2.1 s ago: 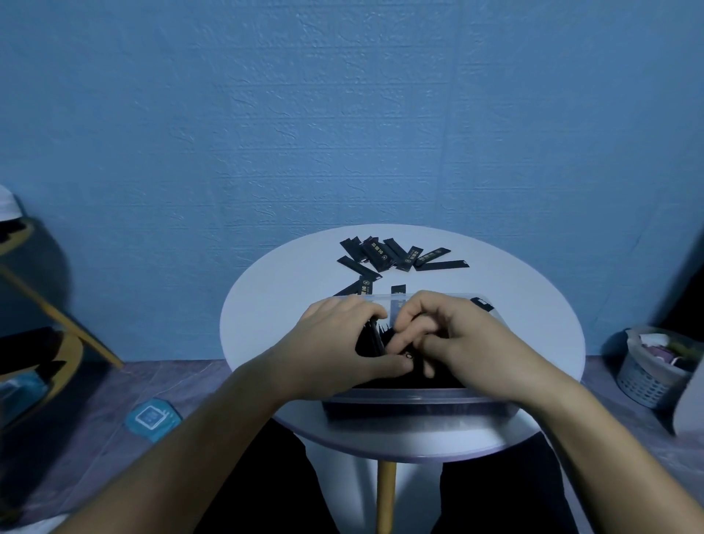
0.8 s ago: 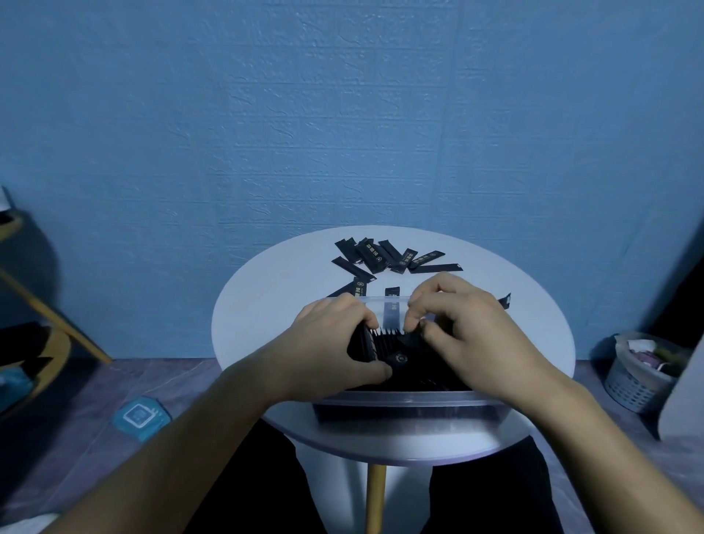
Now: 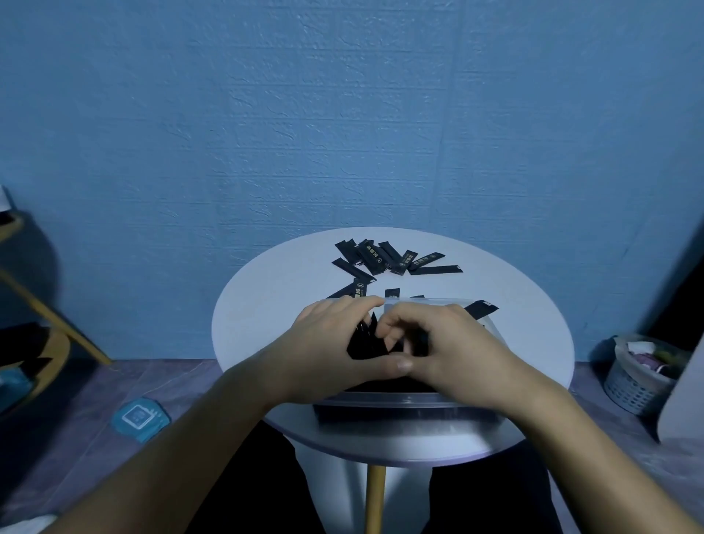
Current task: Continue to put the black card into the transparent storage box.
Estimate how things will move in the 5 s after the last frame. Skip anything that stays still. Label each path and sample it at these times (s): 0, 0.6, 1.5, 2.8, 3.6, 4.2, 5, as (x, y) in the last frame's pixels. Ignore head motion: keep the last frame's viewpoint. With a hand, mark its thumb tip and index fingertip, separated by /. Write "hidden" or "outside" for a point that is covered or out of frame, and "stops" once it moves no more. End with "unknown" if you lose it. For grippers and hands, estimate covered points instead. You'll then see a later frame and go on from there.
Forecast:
left hand: (409, 361)/(391, 311) (392, 368)/(380, 329) (389, 369)/(379, 330) (400, 371)/(386, 331) (402, 374)/(387, 331) (412, 364)/(398, 313) (411, 374)/(392, 336)
right hand: (395, 360)/(379, 339) (419, 369)/(386, 346) (427, 368)/(403, 363) (449, 332)/(421, 329) (409, 352)/(390, 359) (412, 364)/(391, 360) (456, 357)/(436, 357)

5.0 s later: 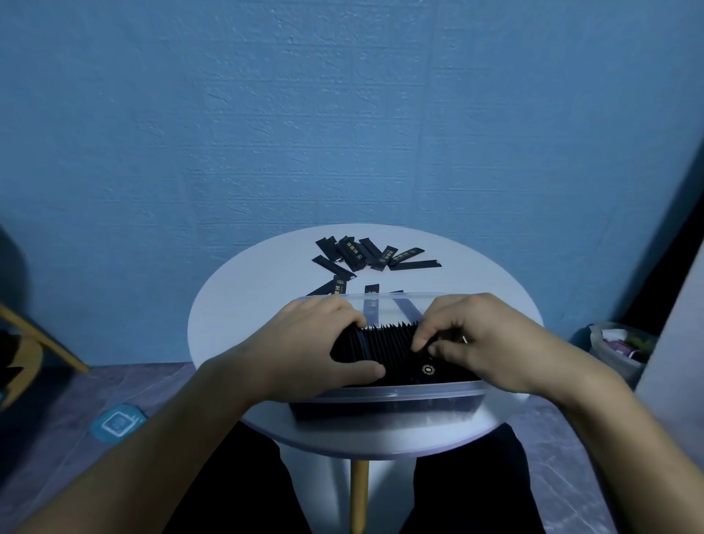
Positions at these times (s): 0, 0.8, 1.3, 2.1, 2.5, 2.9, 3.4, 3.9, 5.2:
black card with gold lettering: (436, 355) (370, 335) (371, 343) hidden hidden hidden hidden hidden hidden
left hand: (384, 368)/(369, 331) (383, 366)/(371, 312) (398, 372)/(378, 336) (389, 370)/(377, 329) (391, 371)/(376, 327) (394, 366)/(374, 319) (401, 365)/(380, 305) (393, 370)/(374, 325) (394, 370)/(375, 322)
right hand: (431, 350)/(410, 350) (398, 353)/(382, 348) (392, 356)/(380, 353) (439, 341)/(411, 341) (403, 360)/(376, 351) (398, 354)/(372, 341) (382, 344)/(383, 351) (415, 322)/(403, 335) (404, 321)/(387, 319)

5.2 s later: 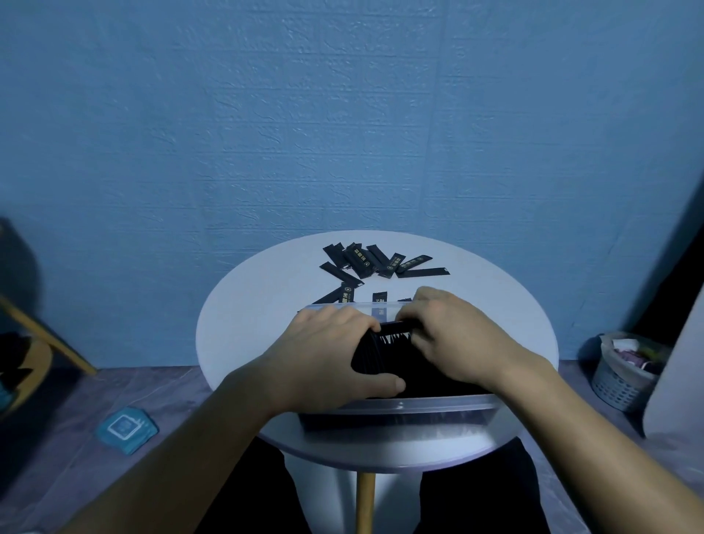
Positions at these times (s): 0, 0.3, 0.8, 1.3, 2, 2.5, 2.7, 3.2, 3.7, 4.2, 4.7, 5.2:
black card with gold lettering: (398, 327) (413, 315) (411, 333) (389, 344) hidden hidden hidden hidden hidden hidden hidden hidden
black card with gold lettering: hidden hidden hidden hidden hidden (402, 326) (403, 315) (421, 293) (395, 351) (390, 350) hidden hidden
left hand: (404, 382)/(383, 332) (402, 381)/(385, 332) (403, 384)/(381, 337) (404, 382)/(383, 324) (403, 382)/(388, 336) (404, 383)/(386, 337) (404, 383)/(384, 338) (404, 384)/(385, 336) (404, 385)/(388, 341) (420, 374)/(398, 331) (414, 377)/(394, 333) (414, 376)/(393, 334)
right hand: (413, 331)/(396, 329) (410, 321)/(410, 316) (399, 339)/(428, 350) (391, 346)/(407, 367) (397, 327)/(379, 336) (398, 334)/(385, 340) (399, 319)/(393, 320) (418, 264)/(420, 265) (388, 337)/(397, 329) (405, 347)/(403, 354) (461, 391)/(450, 378) (451, 399)/(453, 383)

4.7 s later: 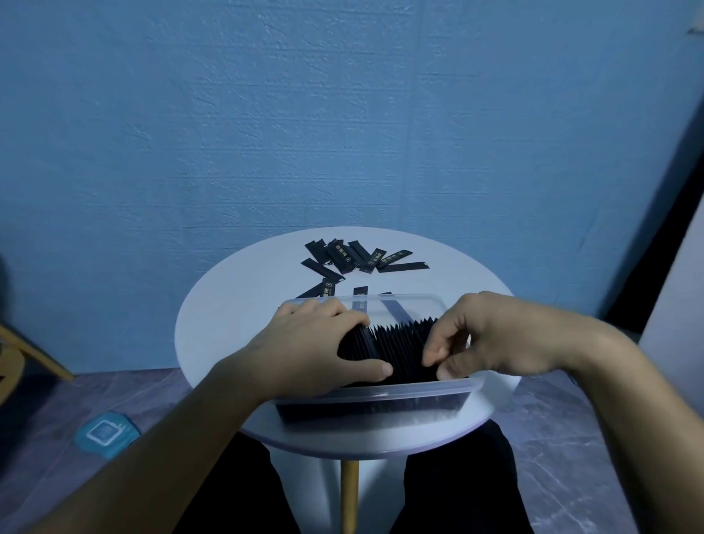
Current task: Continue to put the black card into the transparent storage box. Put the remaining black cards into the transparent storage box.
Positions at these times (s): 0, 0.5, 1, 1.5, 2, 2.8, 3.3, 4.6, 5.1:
bunch of black cards: hidden hidden hidden (355, 296) (352, 286) (340, 291) (380, 288) (419, 293) (382, 288)
left hand: (390, 365)/(373, 325) (390, 364)/(372, 326) (389, 368)/(371, 326) (365, 369)/(353, 324) (356, 363)/(347, 320) stops
right hand: (436, 377)/(425, 365) (426, 385)/(428, 371) (414, 359)/(424, 364) (399, 286)/(407, 299) (361, 314)/(355, 286) (335, 311)/(321, 299) (377, 301)/(379, 295) (391, 290)/(425, 306) (370, 310)/(372, 283)

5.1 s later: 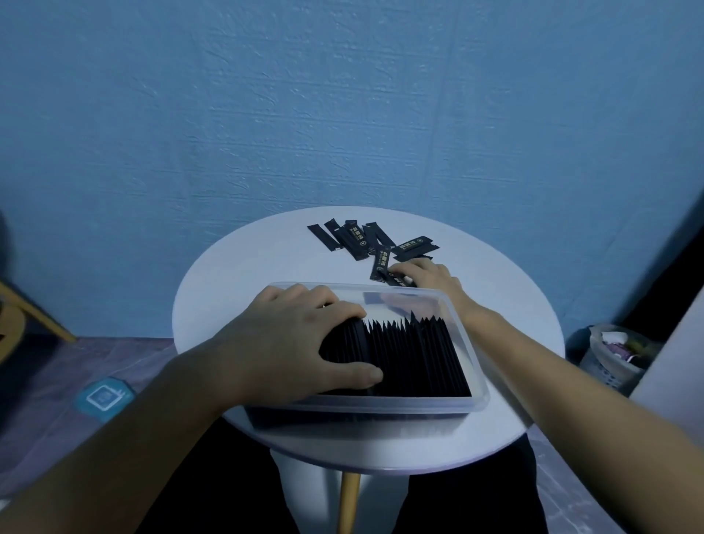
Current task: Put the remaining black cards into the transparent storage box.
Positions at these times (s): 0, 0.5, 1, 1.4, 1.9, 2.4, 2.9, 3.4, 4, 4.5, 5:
bunch of black cards: (405, 280) (410, 280) (418, 276) (435, 245) (391, 216) (407, 319) (412, 346) hidden hidden hidden hidden
black card with gold lettering: hidden hidden hidden hidden hidden hidden (371, 320) (369, 320) (365, 325) (362, 341) hidden
right hand: (387, 302)/(389, 271) (402, 326)/(404, 272) (409, 282)/(428, 286) (434, 224)/(450, 250) (393, 187)/(399, 222) (395, 302)/(419, 317) (387, 335)/(400, 329) (361, 341)/(374, 328) (382, 349)/(372, 331) (404, 343)/(366, 354) (431, 360)/(405, 338)

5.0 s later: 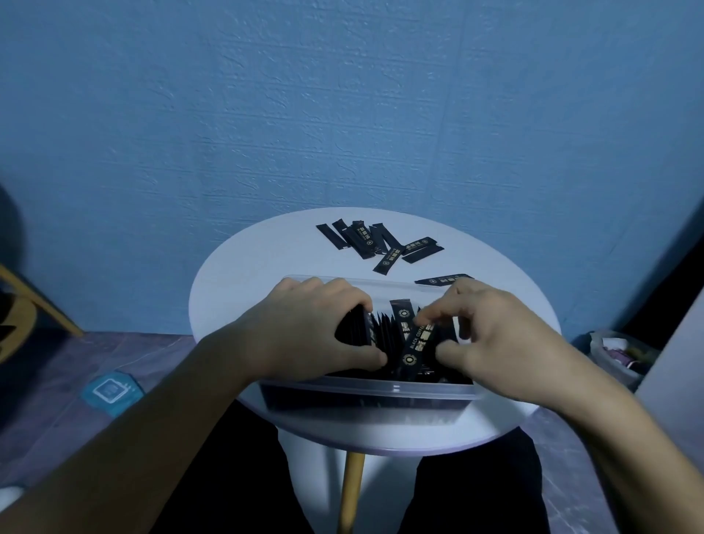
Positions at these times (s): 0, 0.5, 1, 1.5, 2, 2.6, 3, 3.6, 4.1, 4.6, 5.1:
black card with gold lettering: (418, 344) (397, 336) (382, 326) (376, 319) hidden hidden hidden hidden hidden hidden hidden
black card with gold lettering: (404, 319) (404, 319) (404, 319) (404, 319) (403, 321) (401, 325) (393, 314) (388, 312) hidden hidden hidden
left hand: (388, 354)/(371, 316) (389, 355)/(371, 319) (388, 349)/(370, 317) (395, 332)/(377, 302) (401, 337)/(391, 315) (389, 344)/(379, 319) (388, 343)/(379, 317) (390, 337)/(395, 288) (406, 351)/(385, 330) (401, 354)/(389, 328) (400, 354)/(388, 327)
right hand: (436, 349)/(411, 328) (404, 339)/(376, 322) (413, 321)/(376, 314) (390, 324)/(372, 309) (390, 336)/(391, 316) (390, 342)/(388, 306) (411, 328)/(398, 302) (391, 356)/(391, 339) (438, 332)/(416, 325) (409, 359)/(424, 327) (421, 347)/(406, 304)

